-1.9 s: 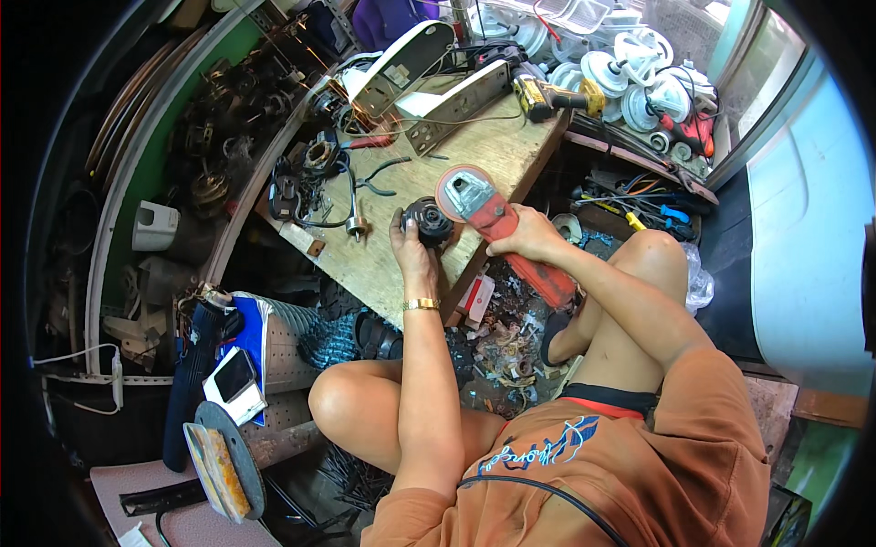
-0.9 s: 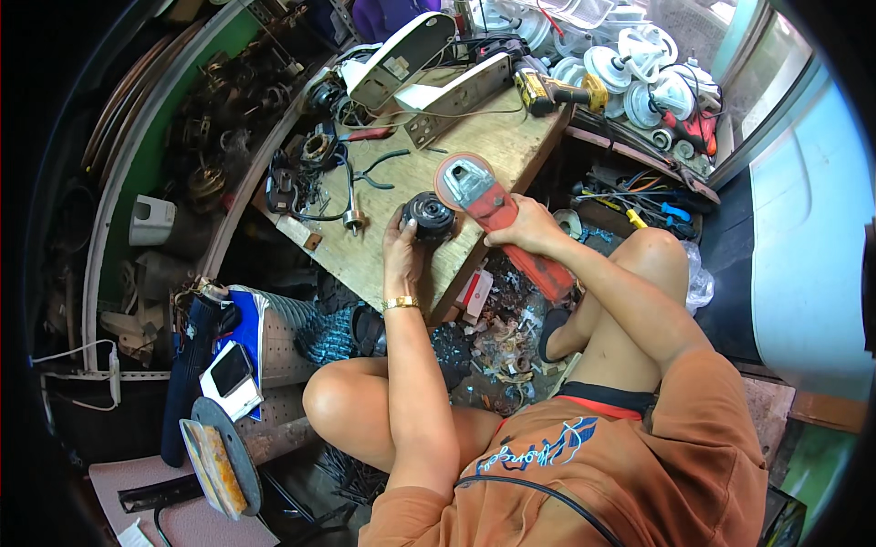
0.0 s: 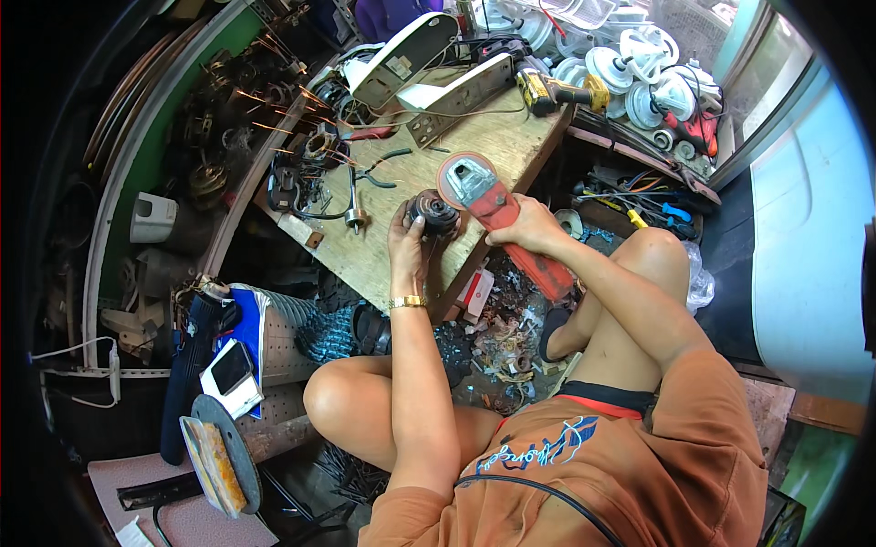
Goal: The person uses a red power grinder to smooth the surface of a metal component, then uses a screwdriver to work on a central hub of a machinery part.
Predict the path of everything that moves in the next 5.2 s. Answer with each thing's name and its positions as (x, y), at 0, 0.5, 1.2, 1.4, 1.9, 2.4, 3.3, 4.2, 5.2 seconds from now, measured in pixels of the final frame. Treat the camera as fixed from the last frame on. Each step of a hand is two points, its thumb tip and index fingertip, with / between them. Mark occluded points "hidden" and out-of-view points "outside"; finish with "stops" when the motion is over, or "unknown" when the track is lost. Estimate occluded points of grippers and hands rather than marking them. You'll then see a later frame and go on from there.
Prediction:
left hand: (424, 217)/(417, 198) (421, 217)/(415, 198) (422, 217)/(415, 198) (424, 216)/(417, 198) (423, 217)/(416, 198) (421, 221)/(408, 203) (423, 222)/(409, 204) (422, 221)/(401, 214) (423, 221)/(402, 217)

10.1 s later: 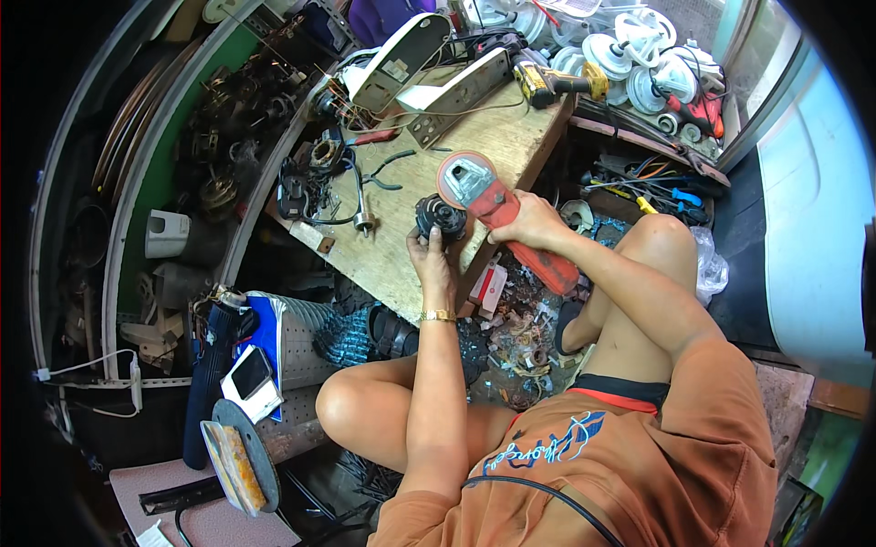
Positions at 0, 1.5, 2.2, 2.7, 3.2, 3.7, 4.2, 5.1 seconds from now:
red angle grinder: (502, 215) (523, 166) (537, 157) (528, 153) (474, 155) (464, 163) stops
round dark metal hub: (441, 217) (428, 237) stops
orange-handled screwdriver: hidden hidden hidden (605, 270) (605, 270) (605, 270) (584, 256) (546, 232)
left hand: (437, 226)/(425, 222) (537, 268)/(500, 219) (582, 254)/(547, 221) (570, 248)/(562, 222) (463, 253)/(442, 226) (500, 278)/(488, 250) (546, 304)/(542, 291) (569, 240)/(555, 224)
right hand: (494, 239)/(509, 207) (499, 174)/(508, 162) (514, 168)/(527, 151) (536, 169)/(522, 161) (502, 183)/(495, 136) (483, 187)/(468, 151) (555, 188)/(559, 197) (557, 224)/(551, 222)

